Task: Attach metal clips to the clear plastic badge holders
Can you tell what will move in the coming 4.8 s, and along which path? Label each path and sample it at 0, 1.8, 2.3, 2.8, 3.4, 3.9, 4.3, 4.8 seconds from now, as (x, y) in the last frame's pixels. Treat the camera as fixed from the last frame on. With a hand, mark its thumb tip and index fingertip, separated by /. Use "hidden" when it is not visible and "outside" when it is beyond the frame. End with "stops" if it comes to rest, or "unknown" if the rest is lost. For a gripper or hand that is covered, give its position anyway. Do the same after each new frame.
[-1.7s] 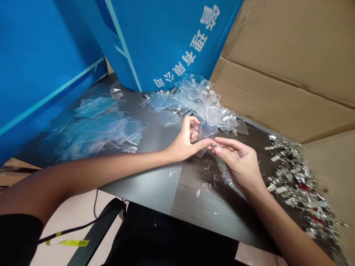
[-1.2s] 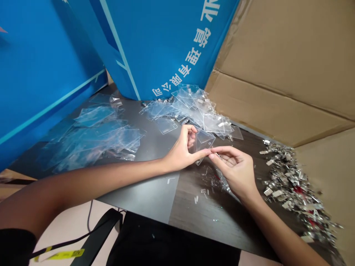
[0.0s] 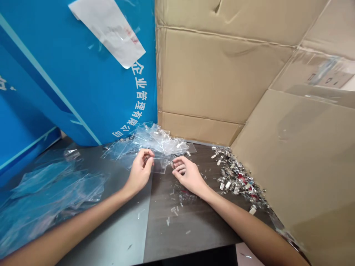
clear plastic badge holder: hidden (94, 181) (126, 164) (160, 175) (168, 172) (165, 176) stops
metal badge clip: hidden hidden (215, 150) (200, 153) (179, 171) (181, 171) (183, 170) (177, 170)
left hand: (155, 158)/(153, 157) (94, 177)/(91, 169) (125, 160)/(118, 158) (163, 159)/(175, 164) (169, 173)/(166, 165) (169, 174)/(168, 164) (168, 172)/(171, 161) (167, 174)/(166, 164)
right hand: (173, 172)/(173, 164) (217, 159)/(216, 154) (217, 155)/(214, 152) (202, 154)/(196, 150) (173, 172)/(174, 170) (169, 171)/(172, 178) (172, 169)/(176, 176) (175, 164)/(170, 170)

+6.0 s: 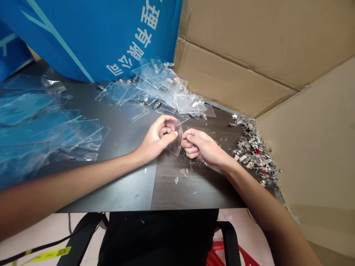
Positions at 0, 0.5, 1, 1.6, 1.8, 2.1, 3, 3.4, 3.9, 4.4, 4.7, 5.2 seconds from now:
clear plastic badge holder: (175, 138) (175, 139) (176, 140) (173, 137) (174, 138) (173, 137) (173, 137) (168, 120) (158, 51) (143, 121) stops
metal badge clip: (185, 136) (186, 138) (181, 142) (181, 142) (181, 140) (182, 140) (182, 140) (185, 125) hidden hidden hidden hidden
clear plastic badge holder: hidden hidden hidden hidden hidden hidden hidden hidden hidden hidden (91, 135) (88, 124)
left hand: (179, 135)/(178, 123) (179, 135)/(178, 122) (182, 139)/(182, 123) (179, 133)/(179, 120) (180, 135)/(181, 121) (180, 134)/(180, 119) (184, 138)/(178, 119) (173, 108)/(170, 105) (159, 60)/(151, 45) (115, 92)/(108, 84) (94, 137)/(92, 125) (82, 115)/(89, 116)
right hand: (180, 133)/(186, 137) (180, 138)/(185, 147) (177, 145)/(177, 158) (181, 146)/(184, 157) (181, 146)/(184, 156) (181, 147)/(181, 155) (180, 142)/(186, 153) (179, 136)/(179, 133) (180, 141)/(180, 135) (188, 139)/(183, 136) (188, 139)/(182, 137) (187, 140)/(181, 139)

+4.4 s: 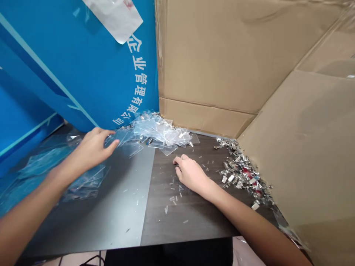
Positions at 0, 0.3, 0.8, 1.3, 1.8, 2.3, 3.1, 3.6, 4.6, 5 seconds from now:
clear plastic badge holder: hidden (98, 175) (97, 166) (153, 164) (163, 167) (161, 166) stops
left hand: (118, 140)/(114, 134) (100, 176)/(100, 166) (94, 160)/(99, 159) (153, 146)/(152, 156) (171, 173)/(170, 159) (165, 169)/(157, 157) (162, 165)/(160, 145) (164, 165)/(164, 149) (166, 167)/(163, 150) (167, 168)/(162, 150)
right hand: (178, 167)/(174, 165) (178, 168)/(174, 166) (178, 168)/(173, 168) (165, 169)/(161, 172) (166, 171)/(166, 170) (168, 165)/(168, 167) (164, 168)/(167, 173) (164, 167)/(168, 171) (166, 177)/(165, 178) (166, 174)/(165, 178)

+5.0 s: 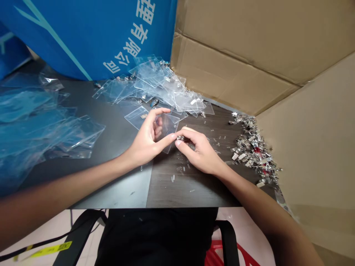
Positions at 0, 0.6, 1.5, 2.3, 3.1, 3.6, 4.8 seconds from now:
clear plastic badge holder: (138, 118) (138, 118) (134, 113) (138, 118) (151, 61) hidden hidden
clear plastic badge holder: (166, 133) (167, 133) (143, 122) (140, 123) (148, 59) (162, 74) (151, 71)
metal badge clip: (180, 138) (180, 138) (160, 129) (157, 129) (138, 27) hidden (146, 53)
left hand: (177, 135)/(171, 113) (178, 136)/(172, 113) (143, 120)/(140, 117) (142, 116)/(144, 114) (157, 58)/(156, 42) (162, 63)/(160, 59) (73, 120)/(83, 118)
right hand: (176, 142)/(173, 146) (175, 140)/(173, 147) (178, 137)/(172, 127) (175, 139)/(169, 135) (176, 139)/(171, 136) (184, 129)/(180, 129) (233, 123)/(228, 120)

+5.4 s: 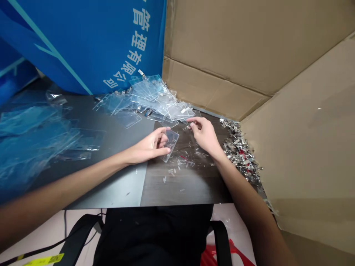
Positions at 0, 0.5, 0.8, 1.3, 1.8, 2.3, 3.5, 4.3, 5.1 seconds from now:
clear plastic badge holder: (169, 144) (162, 143) (161, 144) (157, 142) (160, 143) (161, 142) (159, 140) (159, 137) (142, 88)
metal badge clip: (190, 126) (175, 139) (167, 145) (171, 140) (166, 143) (165, 144) (172, 145) (170, 139) (138, 71)
left hand: (172, 151)/(174, 131) (165, 138)/(169, 121) (167, 141)/(169, 131) (162, 141)/(164, 131) (163, 142)/(161, 129) (164, 142)/(161, 128) (168, 144)/(155, 123) (160, 133)/(156, 123) (151, 80)/(139, 65)
right hand: (192, 124)/(185, 122) (171, 134)/(170, 131) (169, 137)/(168, 135) (169, 139)/(168, 141) (162, 143)/(163, 148) (159, 144)/(167, 152) (164, 149)/(163, 151) (170, 138)/(166, 145) (182, 128)/(178, 127)

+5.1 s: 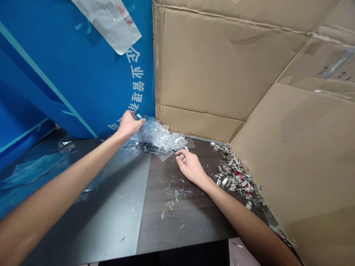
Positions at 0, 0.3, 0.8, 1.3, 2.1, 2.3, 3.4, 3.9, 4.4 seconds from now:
clear plastic badge holder: hidden hidden hidden hidden (98, 180) (106, 178) (163, 179) (159, 168) (152, 173)
metal badge clip: hidden hidden hidden hidden (210, 149) (209, 149) (179, 167) (178, 170) (172, 174)
left hand: (148, 122)/(139, 113) (145, 128)/(140, 124) unknown
right hand: (178, 157)/(174, 156) (194, 150)/(193, 149) (215, 149)/(214, 148) (215, 152)/(214, 150) (211, 152)/(210, 150) (210, 152)/(209, 150) (166, 167)/(170, 171) (166, 172)/(172, 176) (162, 181)/(162, 177)

